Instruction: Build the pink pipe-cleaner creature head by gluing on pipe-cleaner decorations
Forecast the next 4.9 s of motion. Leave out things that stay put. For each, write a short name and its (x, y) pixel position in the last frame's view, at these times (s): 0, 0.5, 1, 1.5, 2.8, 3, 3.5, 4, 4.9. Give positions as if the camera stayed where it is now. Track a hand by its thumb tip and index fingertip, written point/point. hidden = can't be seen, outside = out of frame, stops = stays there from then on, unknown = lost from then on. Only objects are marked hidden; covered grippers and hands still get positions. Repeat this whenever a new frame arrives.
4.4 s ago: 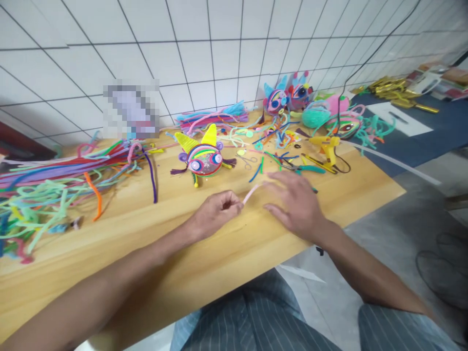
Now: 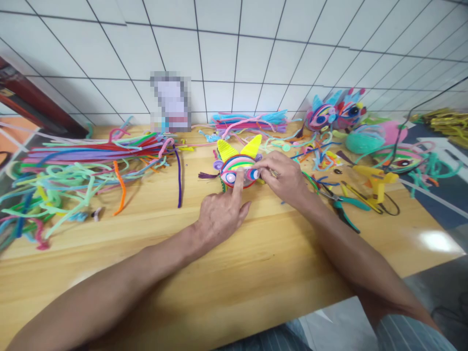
short pale pink pipe cleaner: (246, 169) (246, 169) (250, 169) (265, 229) (262, 223) (265, 225) (269, 235) (273, 261) (273, 261)
teal-handled pliers: (341, 206) (341, 206) (341, 206) (341, 206) (360, 207) (347, 211) (328, 225) (311, 229) (440, 198)
left hand: (242, 203)/(239, 171) (242, 203)/(238, 171) (245, 197)/(241, 171) (264, 233)/(261, 233) (274, 238)/(260, 229) (274, 239)/(261, 232) (268, 236)/(265, 233) (298, 229)/(280, 234) (330, 220)/(329, 201)
right hand: (261, 168)/(251, 170) (260, 168)/(251, 171) (264, 168)/(254, 171) (281, 229)/(269, 230) (365, 214)/(355, 210) (346, 218)/(338, 216) (323, 236)/(316, 216) (311, 244)/(295, 221) (429, 214)/(412, 201)

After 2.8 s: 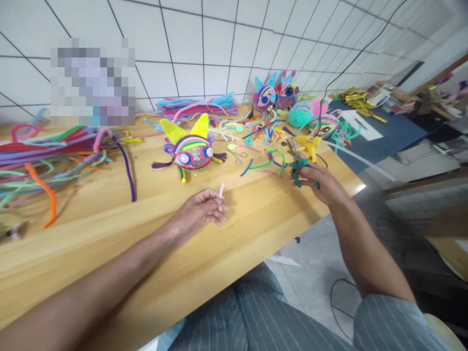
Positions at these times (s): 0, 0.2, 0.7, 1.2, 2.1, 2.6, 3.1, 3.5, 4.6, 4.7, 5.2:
short pale pink pipe cleaner: (222, 195) (224, 196) (230, 205) (236, 224) (236, 224) (244, 217) (230, 183) (215, 169) (223, 177) stops
teal-handled pliers: (297, 166) (288, 170) (274, 184) (261, 189) (331, 141) (321, 160) (268, 183) (245, 185) (237, 183) stops
left hand: (230, 203)/(220, 201) (230, 203)/(222, 203) (227, 204)/(227, 204) (249, 190)/(238, 200) (281, 183)/(279, 168) (247, 214)/(239, 210) (232, 191)/(224, 195) (221, 177)/(213, 179) (226, 184)/(224, 183) stops
right hand: (300, 170)/(295, 169) (287, 176)/(283, 176) (272, 193)/(266, 179) (261, 200)/(250, 187) (326, 154)/(319, 149) (316, 172)/(307, 160) (265, 195)/(258, 181) (244, 194)/(242, 189) (238, 194)/(236, 189) stops

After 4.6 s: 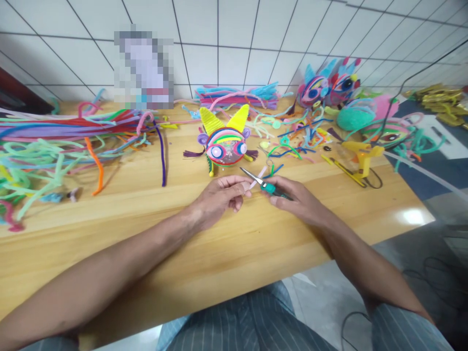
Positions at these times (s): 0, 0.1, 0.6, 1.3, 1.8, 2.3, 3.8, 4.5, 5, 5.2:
short pale pink pipe cleaner: (256, 179) (257, 180) (256, 179) (257, 181) (256, 187) (250, 216) (237, 139) (231, 140) stops
teal-handled pliers: (268, 187) (267, 187) (267, 189) (267, 191) (271, 195) (265, 214) (266, 202) stops
left hand: (257, 187)/(253, 185) (257, 187)/(253, 186) (257, 187)/(252, 188) (256, 188)/(250, 190) (240, 177)/(239, 182) (254, 206)/(249, 209) (208, 141)/(197, 126) (219, 143)/(211, 133) (221, 145)/(211, 133) (217, 143)/(211, 134)
right hand: (266, 199)/(264, 193) (267, 200)/(264, 192) (267, 199)/(265, 195) (267, 200)/(263, 192) (271, 205)/(267, 197) (275, 223)/(261, 217) (249, 140)/(244, 145) stops

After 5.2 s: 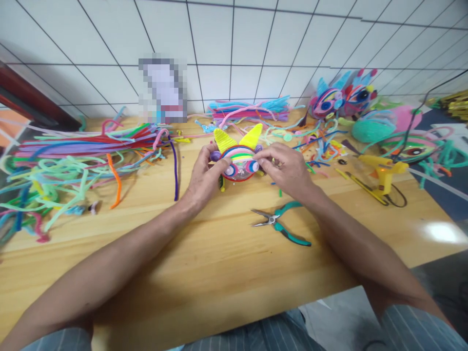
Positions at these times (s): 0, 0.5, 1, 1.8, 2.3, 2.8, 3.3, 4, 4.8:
short pale pink pipe cleaner: (244, 159) (244, 159) (244, 159) (252, 172) (256, 195) (251, 191) (258, 192) (256, 201) (258, 206)
teal-handled pliers: (279, 221) (279, 221) (279, 221) (279, 221) (279, 221) (286, 224) (278, 228) (267, 221) (271, 219)
left hand: (230, 161)/(224, 151) (234, 163)/(224, 151) (234, 163)/(223, 151) (245, 180)/(245, 171) (254, 207)/(244, 211) (249, 202)/(243, 204) (251, 207)/(252, 206) (253, 208)/(257, 210) (254, 211)/(259, 213)
right hand: (260, 160)/(254, 163) (260, 160)/(253, 162) (260, 161)/(254, 162) (265, 166)/(257, 173) (277, 224)/(275, 195) (290, 230)/(286, 204) (283, 233)/(270, 221) (271, 224)/(264, 219) (270, 222)/(277, 229)

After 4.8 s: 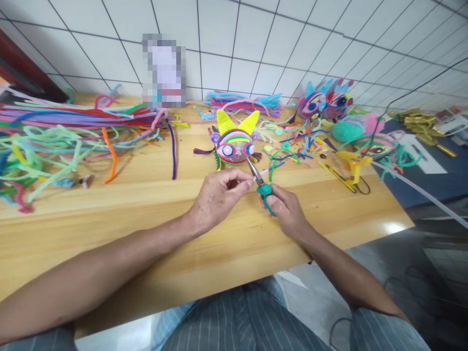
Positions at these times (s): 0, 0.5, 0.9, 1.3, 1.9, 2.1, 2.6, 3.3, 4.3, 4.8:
short pale pink pipe cleaner: (254, 179) (252, 178) (251, 184) (251, 189) (247, 188) (247, 187) (246, 181) (249, 184) (242, 184) (243, 185)
teal-handled pliers: (265, 191) (297, 187) (310, 183) stops
yellow hot glue gun: (355, 163) (355, 163) (355, 163) (355, 163) (355, 163) (355, 163) (355, 163) (355, 163) (353, 162) (368, 119)
left hand: (251, 183)/(254, 187) (255, 182)/(250, 183) (257, 188)/(246, 188) (258, 194)/(248, 194) (247, 189)/(248, 196) (246, 188)/(246, 195) (240, 179)/(241, 184) (245, 187)/(247, 188) (240, 183)/(237, 174) (231, 162)/(203, 121)
right hand: (263, 194)/(268, 204) (298, 195)/(294, 188) (302, 189)/(304, 176) (254, 188)/(253, 193) (253, 186)/(257, 193) (254, 186)/(256, 191) (258, 182)/(259, 186) (254, 182)/(255, 187) (334, 160)/(357, 175) (345, 123)/(340, 139)

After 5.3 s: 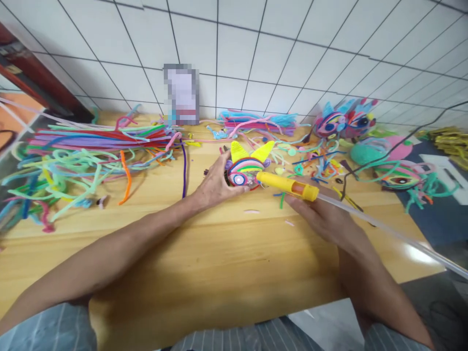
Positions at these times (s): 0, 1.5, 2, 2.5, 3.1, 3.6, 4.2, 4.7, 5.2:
yellow hot glue gun: (291, 187) (286, 195) (285, 195) (288, 195) (294, 194) (300, 188) stops
left hand: (248, 188)/(237, 150) (255, 189)/(240, 157) stops
right hand: (288, 198)/(282, 196) (283, 203)/(280, 200) (283, 203)/(282, 205) (287, 202)/(281, 202) (289, 202)/(286, 201) (295, 197)/(296, 201) stops

